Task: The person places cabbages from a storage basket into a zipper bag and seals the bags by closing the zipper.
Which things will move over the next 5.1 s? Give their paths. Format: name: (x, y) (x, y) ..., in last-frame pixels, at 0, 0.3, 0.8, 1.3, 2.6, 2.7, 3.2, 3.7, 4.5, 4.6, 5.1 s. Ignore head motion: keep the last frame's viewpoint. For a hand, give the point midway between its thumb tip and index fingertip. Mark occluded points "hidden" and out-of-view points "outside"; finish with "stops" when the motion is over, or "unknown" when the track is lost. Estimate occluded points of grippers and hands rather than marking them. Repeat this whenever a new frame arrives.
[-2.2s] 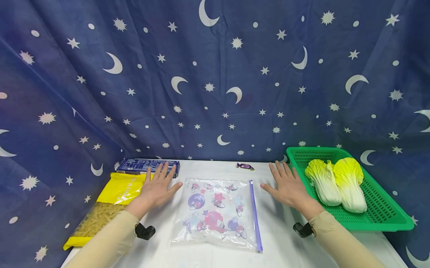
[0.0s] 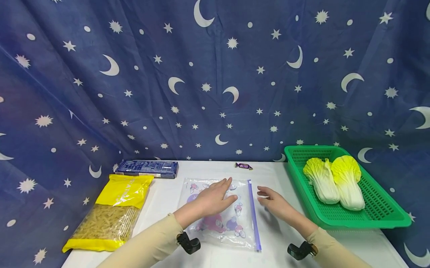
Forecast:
clear patterned zipper bag: (216, 213) (216, 213) (216, 213) (216, 213) (216, 209) (216, 208) (218, 201) (221, 198) stops
left hand: (233, 187) (238, 192) (247, 204) (251, 210) (236, 201) (235, 199) (230, 188) (222, 183) (221, 184) stops
right hand: (257, 193) (258, 196) (261, 199) (262, 200) (249, 200) (250, 198) (252, 190) (255, 185) (249, 182) stops

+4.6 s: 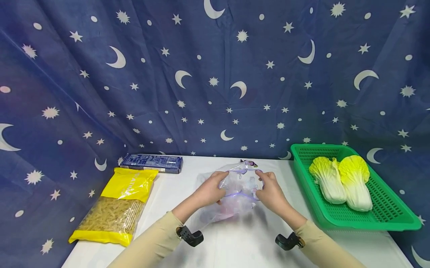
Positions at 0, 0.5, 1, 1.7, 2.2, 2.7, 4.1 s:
right hand: (257, 180) (255, 182) (251, 185) (251, 185) (259, 186) (289, 170) unknown

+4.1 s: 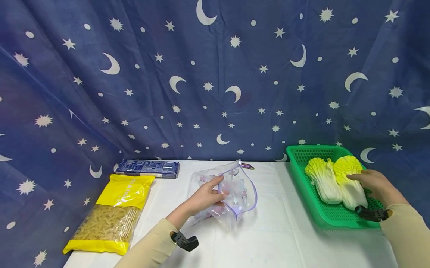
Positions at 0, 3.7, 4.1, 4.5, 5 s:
large yellow-leafed napa cabbage: (350, 183) hidden hidden hidden (325, 154)

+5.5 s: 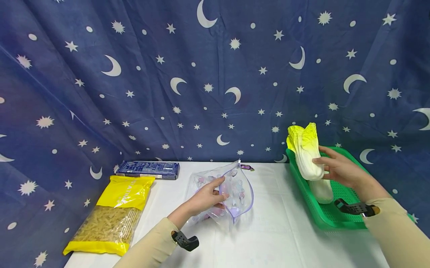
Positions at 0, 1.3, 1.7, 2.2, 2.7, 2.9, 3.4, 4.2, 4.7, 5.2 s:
large yellow-leafed napa cabbage: (306, 153) (272, 160) (259, 170) (252, 184) (253, 196) (255, 197) (258, 202) stops
right hand: (315, 152) (280, 160) (268, 169) (259, 182) (260, 193) (261, 195) (262, 199) (261, 195) stops

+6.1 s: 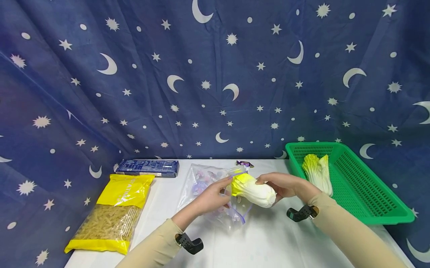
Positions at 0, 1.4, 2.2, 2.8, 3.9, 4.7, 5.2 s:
large yellow-leafed napa cabbage: (251, 190) (245, 188) (239, 185) stops
right hand: (255, 185) (249, 184) (244, 181) (244, 186) stops

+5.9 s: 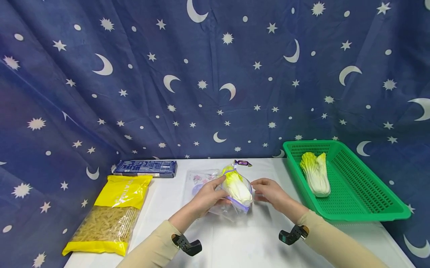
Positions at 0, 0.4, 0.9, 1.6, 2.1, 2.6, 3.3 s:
clear patterned zipper bag: (218, 196) (217, 196) (219, 195) (220, 187) (222, 182) (223, 177) (228, 173)
large yellow-leafed napa cabbage: (236, 186) (235, 186) (232, 179) (230, 166) (229, 162) (229, 156) (230, 154)
left hand: (227, 186) (224, 185) (217, 179) (213, 166) (211, 158) (209, 150) (216, 148)
right hand: (250, 187) (245, 192) (248, 179) (247, 161) (248, 153) (245, 143) (243, 137)

